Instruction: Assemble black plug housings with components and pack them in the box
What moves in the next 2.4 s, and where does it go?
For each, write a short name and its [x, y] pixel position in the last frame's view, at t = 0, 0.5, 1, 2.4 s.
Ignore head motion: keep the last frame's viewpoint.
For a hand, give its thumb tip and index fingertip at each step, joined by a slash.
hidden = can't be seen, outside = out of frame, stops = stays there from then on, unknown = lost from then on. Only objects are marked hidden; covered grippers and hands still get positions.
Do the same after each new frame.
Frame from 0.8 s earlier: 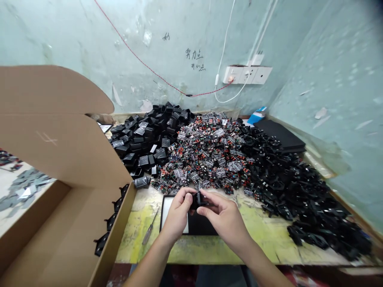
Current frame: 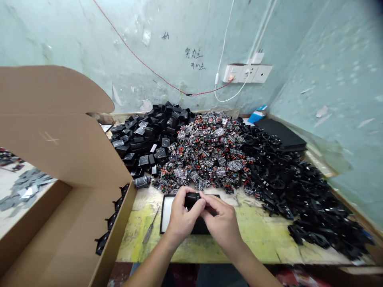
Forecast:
black plug housing: [192, 201] [192, 203] [188, 205] outside
left hand: [203, 200]/[197, 197] [191, 189]/[193, 195] [185, 187]/[190, 197] outside/[90, 277]
right hand: [200, 206]/[196, 193] [193, 207]/[194, 189] [190, 214]/[187, 195] [210, 226]/[208, 215]

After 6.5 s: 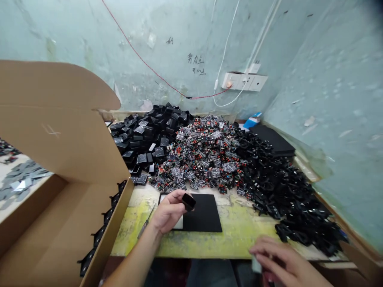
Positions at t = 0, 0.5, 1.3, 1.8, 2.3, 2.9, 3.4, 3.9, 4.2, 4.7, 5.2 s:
black plug housing: [189, 202] [188, 207] [191, 208] [180, 198] [186, 201] [177, 198] [168, 206] [169, 206] [172, 204] [180, 206] [189, 212]
small circuit board: hidden hidden hidden hidden hidden hidden [216, 175] [202, 206] [200, 204] [200, 209] [203, 209]
left hand: [185, 207]/[187, 196] [193, 218]/[189, 204] [193, 219]/[189, 205] [185, 204]/[178, 197] [188, 198]/[184, 202] [184, 193]/[184, 193] [180, 202]/[180, 202] [183, 205]/[182, 205] [186, 204]/[185, 204] [193, 208]/[195, 207] [198, 209]/[201, 212]

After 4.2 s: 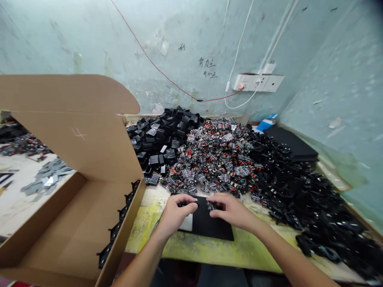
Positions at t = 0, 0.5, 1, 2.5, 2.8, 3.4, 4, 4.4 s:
black plug housing: [184, 204] [192, 206] [201, 213] [201, 206] [203, 208] stops
small circuit board: [211, 206] [212, 210] [216, 211] [219, 200] [216, 208] [212, 210] stops
left hand: [198, 204]/[197, 204] [205, 208]/[207, 208] [210, 210]/[213, 214] [205, 215]/[209, 195] [212, 218]/[211, 201] [211, 219]/[212, 203] [207, 217]/[212, 202] [205, 218]/[212, 199]
right hand: [212, 213]/[205, 203] [218, 207]/[204, 204] [218, 207]/[206, 207] [221, 209]/[216, 191] [215, 218]/[213, 198] [212, 217]/[212, 200] [212, 215]/[209, 198] [213, 216]/[209, 199]

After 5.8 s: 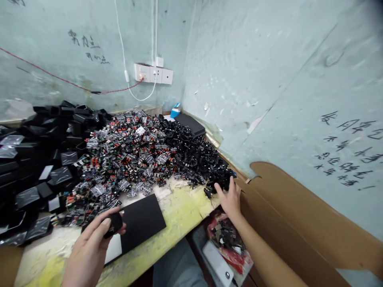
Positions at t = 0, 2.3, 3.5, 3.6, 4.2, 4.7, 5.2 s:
black plug housing: [114, 223] hidden [110, 236] [108, 237] [101, 241] [112, 240] [109, 244]
small circuit board: hidden hidden [113, 233] [110, 235] [104, 239] [114, 239] [110, 243]
black pronged plug cap: hidden hidden hidden hidden [149, 218] [149, 218] [138, 217]
black pronged plug cap: hidden hidden hidden hidden [194, 210] [167, 202] hidden
right hand: [215, 185]/[229, 176] [213, 158]/[213, 155] [146, 217]/[136, 217] [148, 218]/[139, 217] [194, 213]/[188, 206] [167, 206]/[159, 206] [139, 223]/[136, 213]

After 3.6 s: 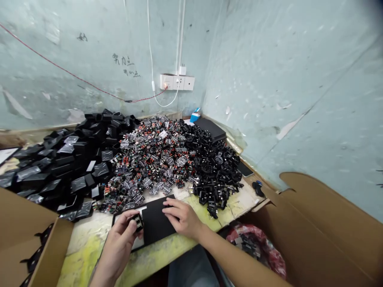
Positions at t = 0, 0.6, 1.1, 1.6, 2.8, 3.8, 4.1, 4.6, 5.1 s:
black plug housing: [136, 223] [131, 225] [139, 227] [137, 229] [137, 229] [140, 224] [136, 224] [138, 222] [134, 215]
black pronged plug cap: hidden [170, 213] [170, 213] [160, 210] [142, 224] [137, 217] stops
black pronged plug cap: hidden [213, 214] [186, 201] hidden [177, 207] stops
left hand: [137, 218]/[139, 212] [130, 218]/[136, 214] [134, 217]/[143, 215] [131, 221]/[140, 219] [140, 222]/[141, 220] [133, 209]/[143, 215] [120, 205]/[135, 206] [122, 199]/[136, 211] [142, 205]/[141, 219]
right hand: [168, 214]/[161, 211] [213, 216]/[207, 208] [186, 205]/[178, 203] [161, 216]/[159, 207] [150, 228]/[142, 215] [142, 235]/[140, 214] [141, 234]/[139, 211] [141, 233]/[141, 211] [144, 225]/[146, 207]

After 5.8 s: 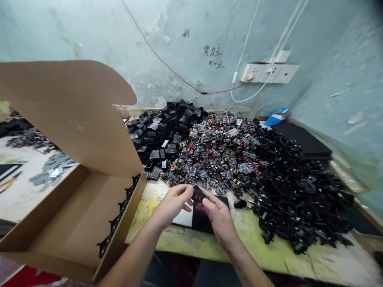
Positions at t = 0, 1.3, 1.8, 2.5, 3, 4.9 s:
black plug housing: [198, 199] [201, 204] [196, 194] [193, 198] [199, 195] [126, 192]
left hand: [195, 186]/[198, 193] [195, 193]/[201, 196] [191, 187]/[196, 187] [188, 191]/[193, 191] [195, 190]/[196, 186] [123, 196]/[131, 189]
right hand: [204, 198]/[199, 189] [205, 205]/[203, 192] [202, 199]/[200, 187] [199, 205]/[198, 192] [203, 200]/[201, 188] unknown

